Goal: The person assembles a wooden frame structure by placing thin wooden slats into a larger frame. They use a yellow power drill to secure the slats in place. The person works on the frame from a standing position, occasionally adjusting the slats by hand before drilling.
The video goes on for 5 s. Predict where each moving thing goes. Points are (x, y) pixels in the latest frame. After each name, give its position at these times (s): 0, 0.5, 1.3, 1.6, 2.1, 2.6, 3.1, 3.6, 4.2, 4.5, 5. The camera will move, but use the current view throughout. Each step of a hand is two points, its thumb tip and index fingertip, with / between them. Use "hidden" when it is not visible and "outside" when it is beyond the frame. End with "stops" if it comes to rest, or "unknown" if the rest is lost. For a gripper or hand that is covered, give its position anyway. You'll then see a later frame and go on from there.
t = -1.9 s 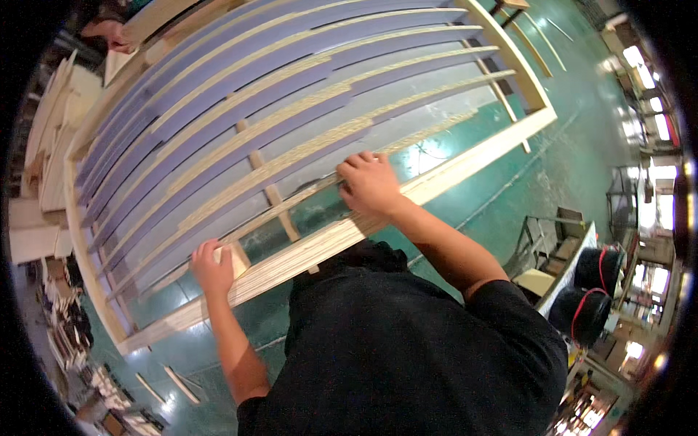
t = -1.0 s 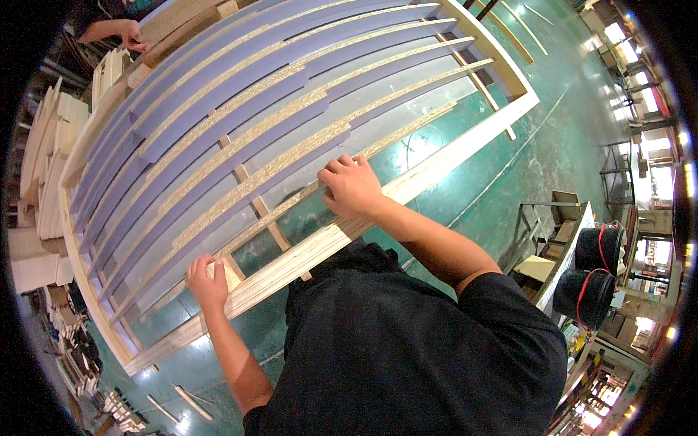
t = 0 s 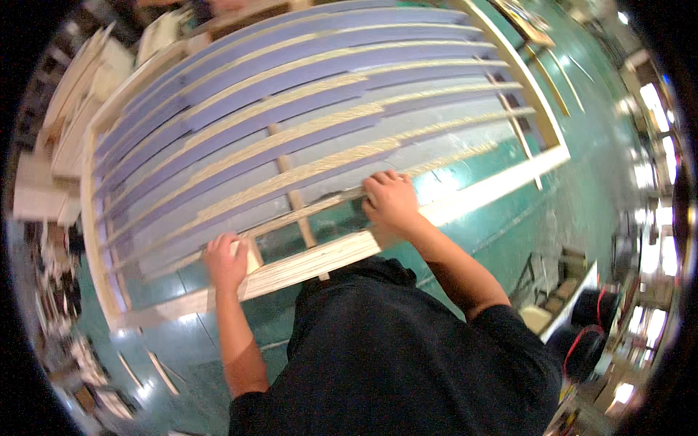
short purple-faced chipboard slat: hidden hidden hidden hidden outside outside outside (265, 73) (290, 174) (286, 207) (294, 211)
left hand: (243, 243)/(237, 241) (251, 235)/(243, 233) (262, 231)/(251, 227) (253, 236)/(244, 233) (249, 238)/(243, 236) (251, 237)/(243, 235) (250, 238)/(242, 233) (268, 197)/(259, 189) (272, 194)/(262, 172) (273, 222)/(267, 213) (286, 219)/(279, 212)
right hand: (368, 202)/(370, 188) (374, 195)/(375, 180) (383, 194)/(380, 180) (374, 196)/(374, 180) (372, 197)/(372, 183) (373, 197)/(373, 182) (374, 198)/(370, 178) (363, 87)/(362, 69) (398, 154)/(409, 140) (386, 179)/(387, 164) (387, 187)/(382, 172)

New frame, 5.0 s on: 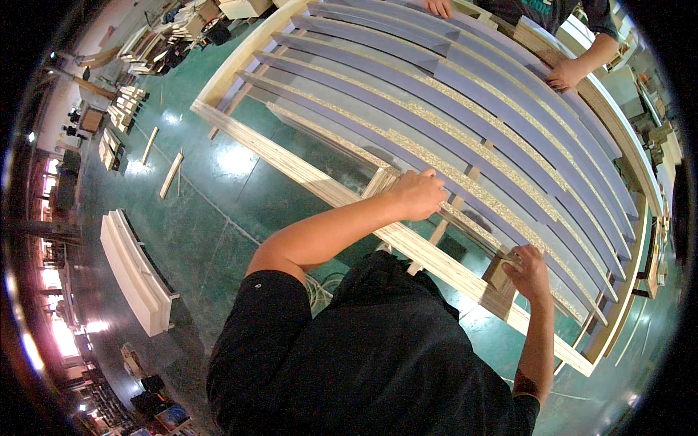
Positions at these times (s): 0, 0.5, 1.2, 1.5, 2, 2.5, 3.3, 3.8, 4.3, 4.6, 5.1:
long purple-faced chipboard slat: hidden hidden hidden hidden hidden (568, 42) (494, 132) (485, 160) (473, 185) (472, 186) (465, 190)
left hand: (435, 208)/(435, 199) (427, 197)/(432, 195) (415, 197)/(426, 192) (417, 198)/(426, 192) (419, 200)/(424, 195) (419, 197)/(424, 190) (474, 122)/(493, 94) (462, 151)/(469, 135) (446, 171)/(449, 157) (425, 168)/(431, 152) (404, 159)/(415, 142)
right hand: (507, 266)/(514, 255) (497, 253)/(503, 246) (488, 250)/(494, 242) (487, 251)/(496, 245) (486, 249)/(495, 238) (492, 243)/(497, 242) (556, 199)/(567, 181) (547, 224)/(553, 218) (531, 239)/(537, 224) (517, 232)/(525, 220) (514, 241)/(522, 225)

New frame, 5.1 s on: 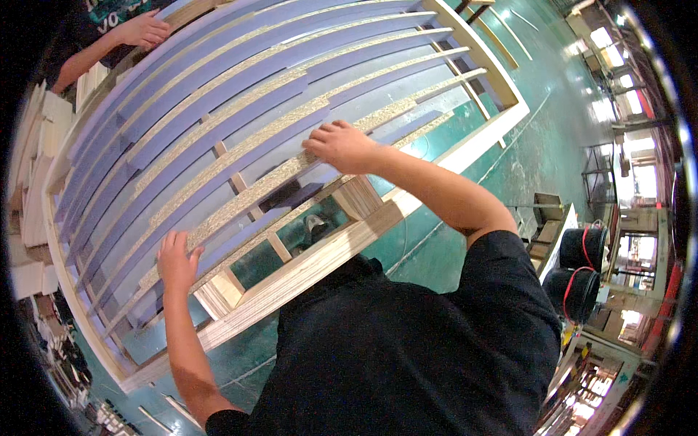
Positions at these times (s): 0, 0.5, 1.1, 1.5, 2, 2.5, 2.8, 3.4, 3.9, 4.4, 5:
long purple-faced chipboard slat: (246, 201) (235, 208) (239, 204) (240, 204) (253, 195) (246, 197) (247, 196) (257, 191) (259, 188) (258, 189) (243, 199)
left hand: (198, 251)/(185, 236) (195, 254)/(180, 242) (208, 237)/(197, 224) (209, 237)/(198, 221) (201, 244)/(185, 232) (186, 253)/(172, 240) (183, 254)/(169, 241) (184, 257)/(172, 241) (184, 256)/(173, 240) (184, 257)/(173, 240) (189, 253)/(177, 238)
right hand: (321, 164)/(308, 148) (302, 172)/(312, 143) (332, 153)/(327, 130) (328, 151)/(332, 128) (329, 164)/(336, 135) (319, 163)/(316, 143) (383, 115)/(369, 106) (407, 101)/(396, 95) (407, 99)/(399, 94) (407, 100)/(398, 94) (404, 106)/(391, 90)

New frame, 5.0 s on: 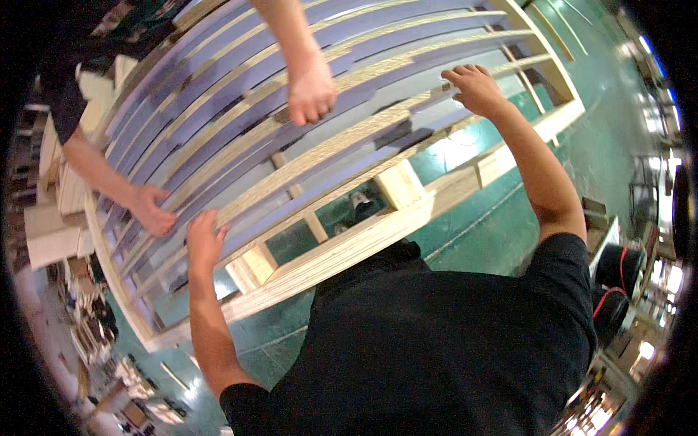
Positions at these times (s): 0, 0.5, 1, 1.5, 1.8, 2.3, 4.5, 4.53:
long purple-faced chipboard slat: (286, 177) (288, 174) (299, 169) (292, 169) stops
left hand: (226, 227)/(215, 212) (227, 225)/(218, 208) (242, 222)/(234, 207) (237, 217)/(230, 205) (237, 218)/(230, 206) (237, 219)/(230, 204) (222, 278)/(209, 253) (222, 278)/(208, 252)
right hand: (458, 92)/(446, 75) (417, 112)/(418, 99) (431, 121)/(406, 96) (407, 116)/(395, 98) (406, 117)/(394, 100) (408, 118)/(394, 101) (435, 155)/(415, 125) (435, 155)/(416, 124)

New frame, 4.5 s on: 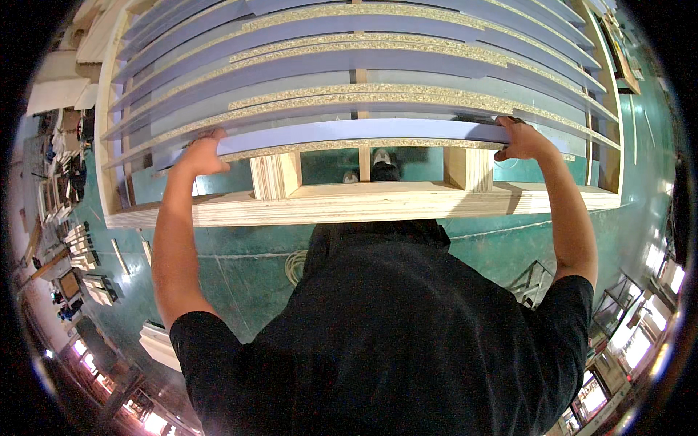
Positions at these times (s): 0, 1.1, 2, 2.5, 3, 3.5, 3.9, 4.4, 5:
short purple-faced chipboard slat: (362, 144) (364, 142) (376, 139) (353, 141) (375, 138) stops
left hand: (227, 171)/(224, 138) (214, 169)/(212, 156) (224, 153)/(229, 139) (212, 174)/(209, 150) (262, 74)/(250, 45) (260, 74)/(254, 58) (254, 73)/(250, 53) (216, 81)/(214, 63) (252, 101)/(245, 84)
right hand: (500, 161)/(495, 124) (518, 154)/(519, 142) (525, 159)/(526, 154) (512, 161)/(512, 138) (497, 73)/(488, 43) (491, 61)/(488, 54) (489, 69)/(488, 65) (465, 87)/(473, 58) (435, 342)/(434, 346)

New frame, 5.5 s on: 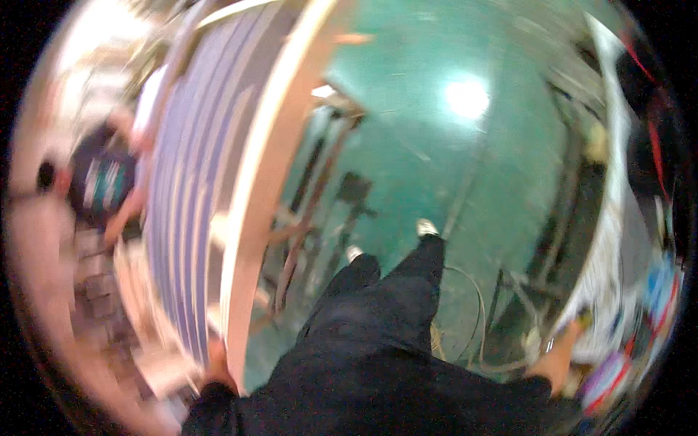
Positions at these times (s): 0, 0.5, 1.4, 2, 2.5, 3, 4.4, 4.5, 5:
yellow power drill: (583, 320) (573, 297) (189, 285) (193, 290) (194, 291) (194, 287) (206, 192) stops
left hand: (221, 318)/(220, 319) (217, 308)/(212, 309) (237, 319)/(216, 291) (236, 317)/(218, 292) (237, 317)/(217, 291) (236, 317)/(218, 290) (252, 253)/(233, 211) (252, 249)/(237, 210) (250, 243)/(231, 205)
right hand: (588, 293)/(597, 294) (570, 285)/(568, 287) (193, 284)/(192, 277) (199, 288)/(196, 282) (198, 290)/(199, 285) (201, 292)/(200, 279) (218, 183)/(216, 185) stops

